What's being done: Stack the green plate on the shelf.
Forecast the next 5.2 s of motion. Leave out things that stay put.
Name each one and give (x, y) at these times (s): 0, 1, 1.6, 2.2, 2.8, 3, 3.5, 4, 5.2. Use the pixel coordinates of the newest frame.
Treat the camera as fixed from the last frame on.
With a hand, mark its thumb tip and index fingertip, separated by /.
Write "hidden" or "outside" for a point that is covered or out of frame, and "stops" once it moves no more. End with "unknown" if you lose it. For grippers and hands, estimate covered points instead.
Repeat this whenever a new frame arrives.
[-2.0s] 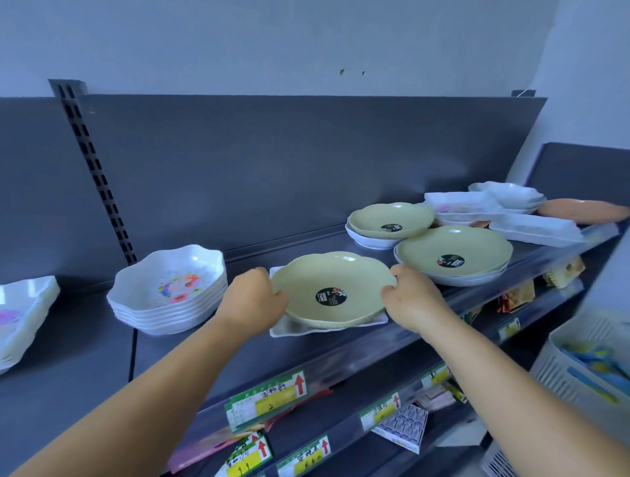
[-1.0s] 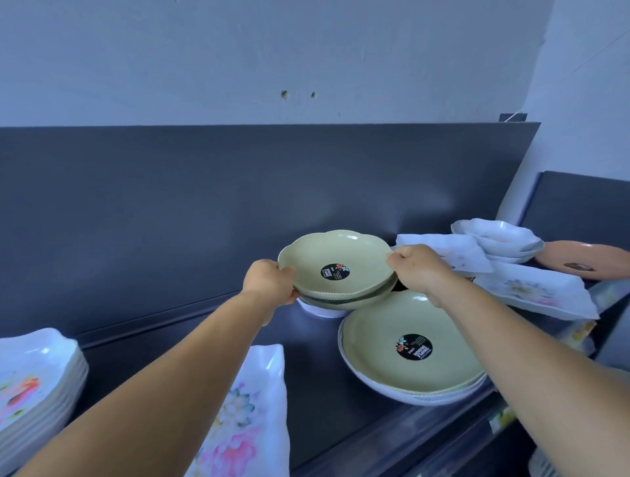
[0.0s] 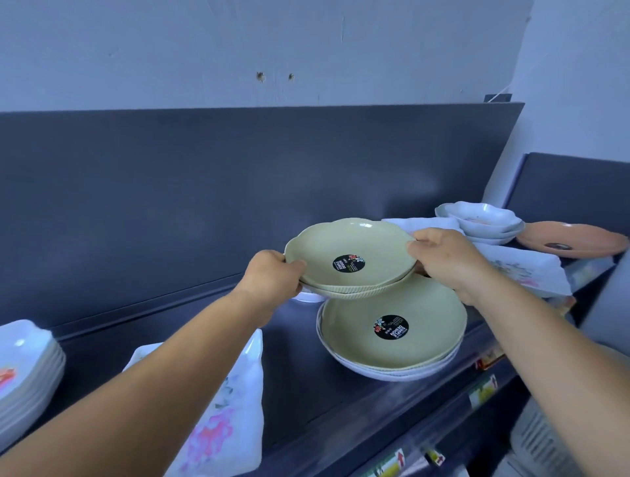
green scalloped plate: (350, 254) (386, 312) (374, 294) (225, 287) outside outside hidden hidden hidden
green scalloped plate: (350, 293) (393, 366) (382, 359) (180, 384) hidden hidden hidden hidden hidden
stack of large green and pale plates: (392, 328) (389, 364) (379, 351) (230, 361) outside outside hidden hidden hidden
left hand: (295, 268)/(302, 272) (324, 324)/(330, 329) (308, 306)/(330, 311) (135, 312)/(169, 319) outside outside unknown
right hand: (409, 244)/(417, 247) (452, 302)/(451, 291) (435, 276)/(423, 282) (311, 275)/(292, 283) outside outside outside unknown

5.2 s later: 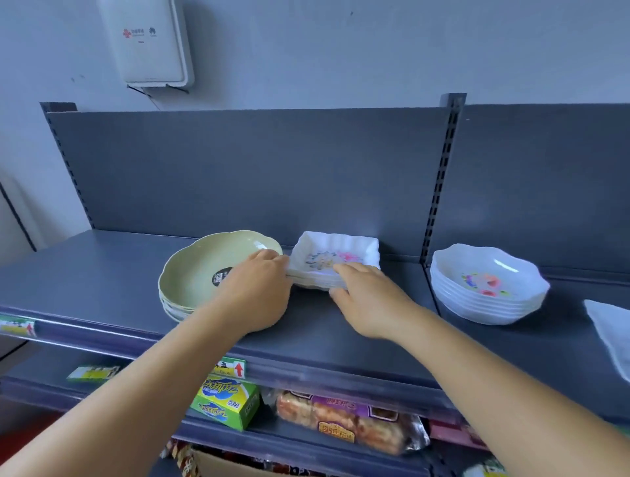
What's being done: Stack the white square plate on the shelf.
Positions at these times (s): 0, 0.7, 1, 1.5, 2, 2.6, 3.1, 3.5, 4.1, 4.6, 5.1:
left hand: (285, 269)/(285, 262) (614, 298)/(601, 271) outside outside outside outside outside outside outside outside outside
right hand: (336, 283)/(339, 285) outside outside outside outside outside outside outside outside outside outside

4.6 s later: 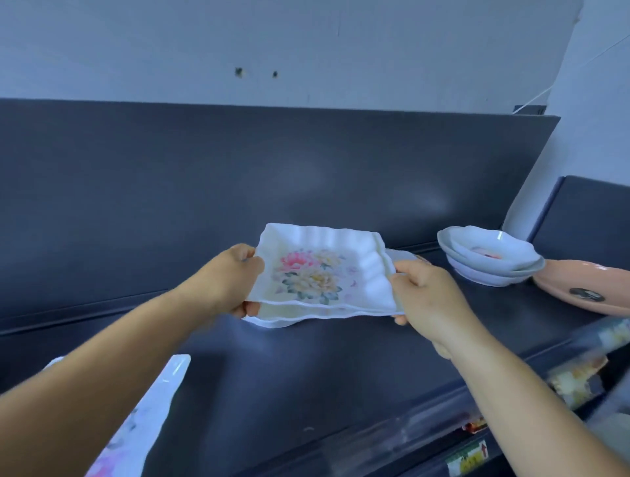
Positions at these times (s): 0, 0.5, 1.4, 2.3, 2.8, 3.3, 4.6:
white square floral plate: (320, 270) (175, 324) (78, 436) (5, 354) outside outside outside
white square floral plate: (388, 275) (189, 367) hidden hidden hidden hidden hidden
white square floral plate: (138, 423) (138, 423) outside hidden hidden hidden hidden
left hand: (255, 262)/(268, 270) (82, 338)/(89, 350) outside/(8, 412) outside outside outside outside
right hand: (395, 275)/(376, 283) (256, 311)/(264, 332) (145, 428)/(155, 448) (106, 324)/(124, 325) outside outside outside

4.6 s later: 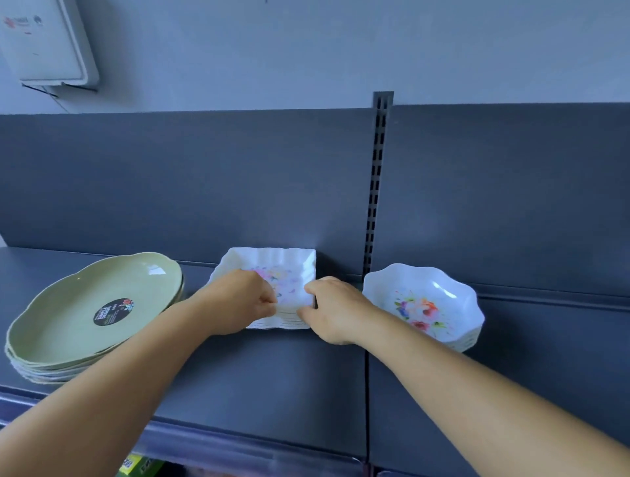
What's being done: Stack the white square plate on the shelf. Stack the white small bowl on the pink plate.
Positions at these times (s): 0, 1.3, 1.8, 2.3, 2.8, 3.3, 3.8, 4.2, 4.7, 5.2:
left hand: (273, 303)/(260, 318) outside outside outside outside outside outside outside outside outside
right hand: (305, 306)/(321, 311) outside outside outside outside outside outside outside outside outside

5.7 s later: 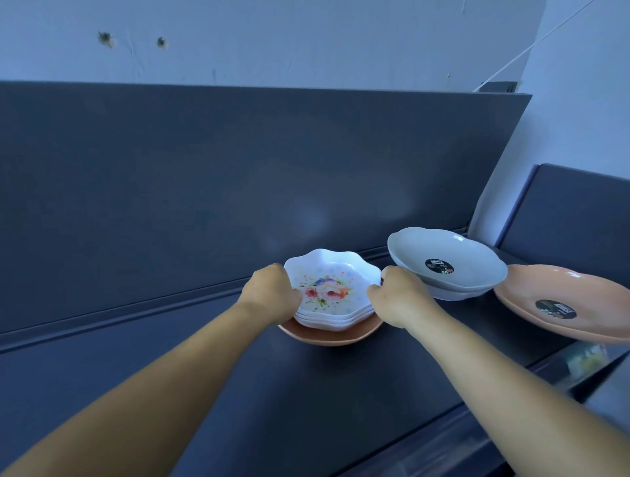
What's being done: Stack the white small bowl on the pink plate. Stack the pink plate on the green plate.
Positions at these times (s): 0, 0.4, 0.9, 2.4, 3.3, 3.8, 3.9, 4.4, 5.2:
small white floral bowl: (332, 319) (317, 317) (86, 380) hidden hidden hidden hidden hidden hidden
small white floral bowl: (332, 327) (318, 322) (154, 355) outside hidden hidden hidden hidden hidden
small white floral bowl: (332, 284) (313, 274) (154, 286) outside outside outside outside hidden hidden
pink scalloped plate: (331, 335) (331, 335) (331, 335) (331, 335) (331, 335) (331, 335) (331, 335) (331, 335) (370, 271)
left hand: (290, 290)/(280, 291) (268, 282)/(260, 286) (62, 319)/(62, 332) outside outside outside/(1, 389) (53, 415)/(70, 373) (273, 329)/(261, 309) (307, 270)/(302, 273)
right hand: (380, 288)/(387, 295) (366, 276)/(372, 282) (224, 278)/(222, 291) outside outside (41, 437)/(82, 360) (115, 415)/(144, 347) (337, 325)/(343, 308) (414, 274)/(424, 242)

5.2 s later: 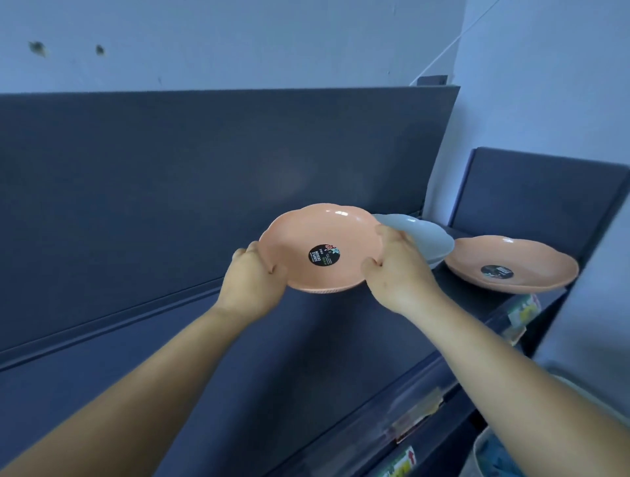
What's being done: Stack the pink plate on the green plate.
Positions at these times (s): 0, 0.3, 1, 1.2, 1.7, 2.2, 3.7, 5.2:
pink scalloped plate: (323, 248) (376, 222) (405, 232) (407, 229) (492, 229) (503, 252) (353, 241) hidden
pale grey-green scalloped plate: (421, 238) (421, 238) (411, 259) (413, 257) (501, 260) (509, 285) (374, 278) hidden
large pink scalloped plate: (510, 264) (510, 264) (510, 264) (510, 264) (510, 264) (511, 292) (372, 284) hidden
white bowl with pink flowers: (400, 268) (400, 268) (400, 268) (400, 268) (400, 268) (400, 268) (411, 246) outside
left hand: (272, 261)/(268, 265) (330, 230)/(324, 235) (362, 238)/(364, 244) (363, 234)/(365, 238) (446, 233)/(433, 245) (468, 255)/(449, 255) (310, 254)/(323, 270) unknown
right hand: (370, 253)/(377, 223) (426, 227)/(432, 206) (448, 237)/(451, 233) (450, 236)/(450, 232) (554, 229)/(562, 235) (566, 260)/(559, 242) (428, 255)/(422, 255) outside

